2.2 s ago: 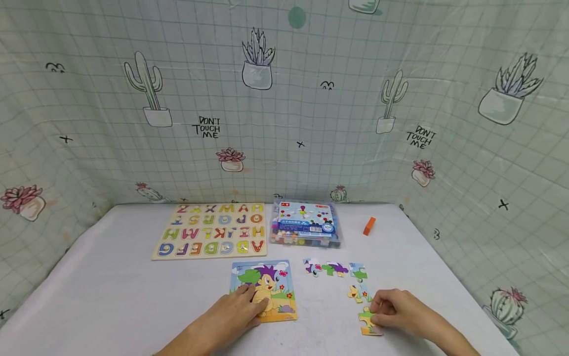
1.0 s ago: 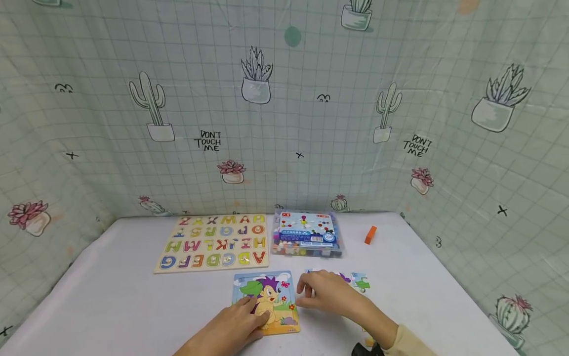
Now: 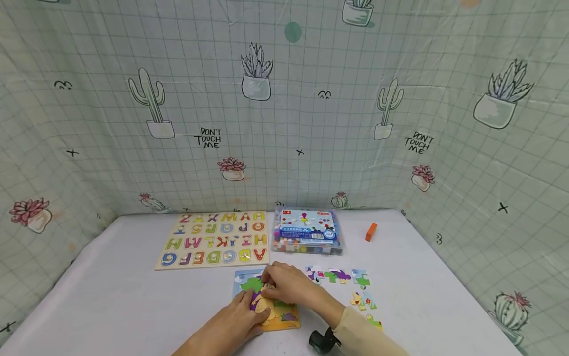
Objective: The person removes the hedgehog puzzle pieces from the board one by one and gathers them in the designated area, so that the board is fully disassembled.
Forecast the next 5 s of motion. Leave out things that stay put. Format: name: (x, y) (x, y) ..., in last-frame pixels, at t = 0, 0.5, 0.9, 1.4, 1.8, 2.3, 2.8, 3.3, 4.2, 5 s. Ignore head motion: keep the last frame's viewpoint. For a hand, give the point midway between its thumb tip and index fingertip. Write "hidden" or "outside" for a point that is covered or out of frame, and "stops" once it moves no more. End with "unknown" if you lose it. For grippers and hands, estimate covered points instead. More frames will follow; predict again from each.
puzzle piece with hedgehog face and chest: (264, 296) (266, 298) (277, 291) (329, 297) (342, 301) (342, 299) (340, 297) (339, 298) hidden (340, 293)
right hand: (265, 285) (266, 281) (278, 272) (328, 278) (339, 284) (340, 283) (341, 283) (340, 281) (291, 293) (266, 309)

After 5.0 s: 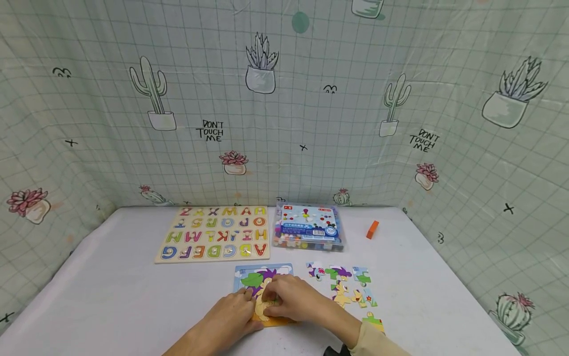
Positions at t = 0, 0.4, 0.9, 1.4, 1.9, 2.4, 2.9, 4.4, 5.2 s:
yellow puzzle piece with hedgehog belly: (263, 312) (263, 312) (264, 309) (276, 307) (314, 296) (340, 302) (345, 308) (346, 324) (345, 324)
left hand: (262, 313) (262, 314) (263, 313) (262, 314) (262, 313) (262, 312) (262, 312) (263, 311) (252, 305)
right hand: (267, 305) (267, 305) (269, 306) (281, 299) (312, 285) (339, 288) (346, 292) (346, 307) (305, 295)

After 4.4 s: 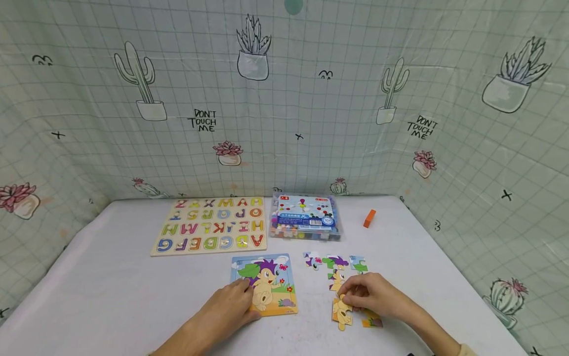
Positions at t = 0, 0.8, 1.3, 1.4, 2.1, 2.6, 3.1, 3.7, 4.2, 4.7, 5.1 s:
puzzle piece with purple spikes and red flower: (242, 279) (242, 279) (242, 279) (242, 279) (240, 286) (241, 285) (267, 277) (307, 285) (314, 284) stops
left hand: (260, 302) (249, 297) (242, 288) stops
right hand: (343, 297) (302, 286) (251, 279) (249, 280) (251, 278) (252, 273) (277, 262) (314, 272) (319, 272) (314, 272) (293, 276)

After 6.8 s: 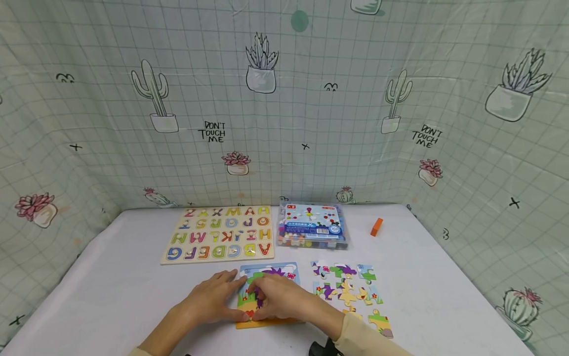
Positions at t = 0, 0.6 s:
corner puzzle piece with red apple: (250, 312) (266, 302)
right hand: (253, 304) (268, 289)

